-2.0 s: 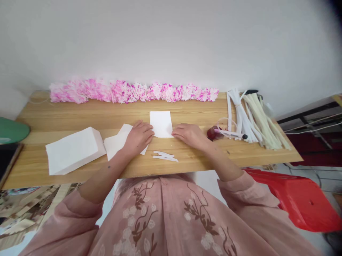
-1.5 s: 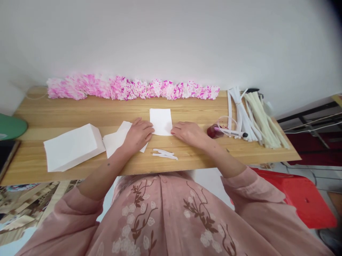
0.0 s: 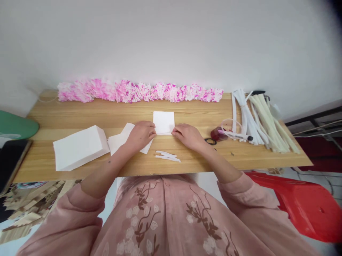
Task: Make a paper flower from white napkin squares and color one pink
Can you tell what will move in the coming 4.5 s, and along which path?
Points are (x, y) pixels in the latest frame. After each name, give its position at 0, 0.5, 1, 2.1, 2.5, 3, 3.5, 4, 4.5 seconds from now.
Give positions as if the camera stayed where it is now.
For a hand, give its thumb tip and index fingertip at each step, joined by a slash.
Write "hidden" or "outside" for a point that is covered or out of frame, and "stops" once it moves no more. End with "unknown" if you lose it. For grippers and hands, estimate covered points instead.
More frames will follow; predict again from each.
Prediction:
white napkin square: (164, 123) (163, 123) (164, 123) (166, 117) (167, 130) (167, 133) stops
left hand: (154, 132)/(154, 137) (154, 132)/(153, 136) (154, 131)/(155, 131) (155, 124)/(157, 127) (159, 115)/(156, 119) (156, 120)/(156, 124) (154, 120)/(154, 125) (157, 121)/(154, 126) (155, 122)/(154, 128)
right hand: (174, 132)/(173, 135) (173, 131)/(175, 135) (174, 133)/(173, 132) (175, 123)/(174, 123) (178, 113)/(174, 114) (175, 119)/(173, 122) (175, 120)/(175, 123) stops

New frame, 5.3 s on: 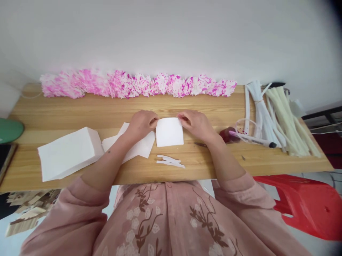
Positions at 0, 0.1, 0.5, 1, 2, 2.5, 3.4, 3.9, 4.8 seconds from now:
left hand: (154, 120)/(155, 125) (154, 120)/(157, 124) (154, 121)/(160, 122) (159, 122)/(160, 122) (157, 120)/(161, 120) (159, 120)/(157, 125) (160, 122)/(155, 128) (158, 125)/(156, 131) (154, 121)/(161, 121)
right hand: (180, 120)/(177, 118) (181, 120)/(176, 116) (181, 121)/(175, 122) (178, 121)/(174, 116) (179, 119)/(177, 122) (177, 121)/(177, 123) (178, 126)/(178, 127) (179, 126)/(178, 128) (181, 123)/(178, 118)

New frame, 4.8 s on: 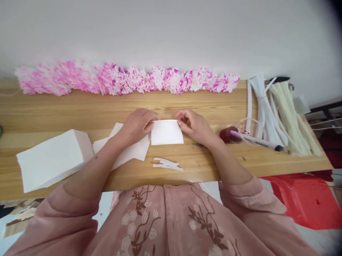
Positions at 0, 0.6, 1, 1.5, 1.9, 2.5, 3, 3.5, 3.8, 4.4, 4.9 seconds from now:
left hand: (150, 121)/(157, 120) (152, 125)/(159, 127) (162, 129)/(159, 130) (159, 126)/(158, 127) (155, 124)/(155, 127) (154, 125)/(151, 129) (155, 126)/(149, 132) (157, 129)/(150, 134) (154, 127)/(149, 134) (154, 125)/(150, 131) unknown
right hand: (179, 122)/(175, 117) (178, 124)/(173, 126) (171, 127)/(173, 128) (173, 125)/(170, 124) (173, 125)/(173, 126) (174, 124)/(173, 124) (175, 127)/(176, 128) (177, 128)/(176, 131) (178, 129)/(175, 131) (178, 129)/(175, 128) (177, 126)/(175, 126)

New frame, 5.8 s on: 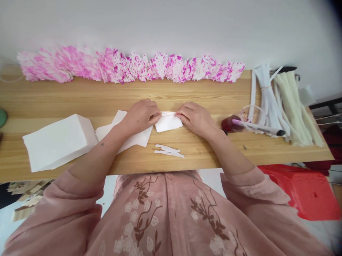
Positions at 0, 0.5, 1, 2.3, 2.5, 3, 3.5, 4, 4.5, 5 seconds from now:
left hand: (158, 115)/(159, 117) (157, 114)/(157, 118) (156, 114)/(157, 118) (154, 113)/(152, 117) (157, 117)/(155, 116) (157, 116)/(160, 107) (158, 119)/(155, 117) (155, 115)/(156, 118) (154, 114)/(161, 114) (156, 117)/(163, 120)

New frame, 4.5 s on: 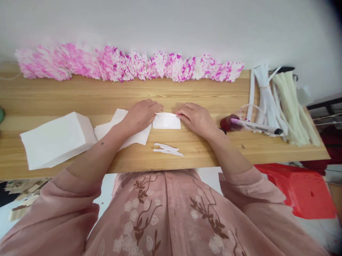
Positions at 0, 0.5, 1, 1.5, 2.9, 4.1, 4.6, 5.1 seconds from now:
left hand: (154, 113)/(160, 113) (156, 115)/(163, 119) (166, 115)/(165, 115) (165, 117)/(165, 116) (150, 114)/(150, 118) (165, 116)/(167, 110) (161, 114)/(160, 116) (159, 113)/(158, 119)
right hand: (178, 114)/(176, 116) (178, 115)/(176, 116) (178, 115)/(176, 117) (171, 118)/(171, 117) (172, 117)/(173, 117) (172, 117)/(173, 117) (172, 117)/(174, 118) (176, 116)/(175, 116)

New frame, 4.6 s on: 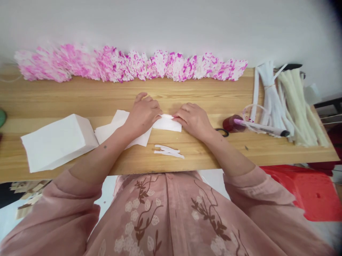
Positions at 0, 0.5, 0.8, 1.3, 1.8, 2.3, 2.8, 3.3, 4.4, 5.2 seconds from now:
left hand: (162, 115)/(161, 117) (159, 114)/(158, 120) (162, 116)/(158, 120) (158, 114)/(156, 121) stops
right hand: (172, 118)/(174, 119) (176, 117)/(176, 117) (177, 116)/(178, 117) (180, 118)/(179, 120) stops

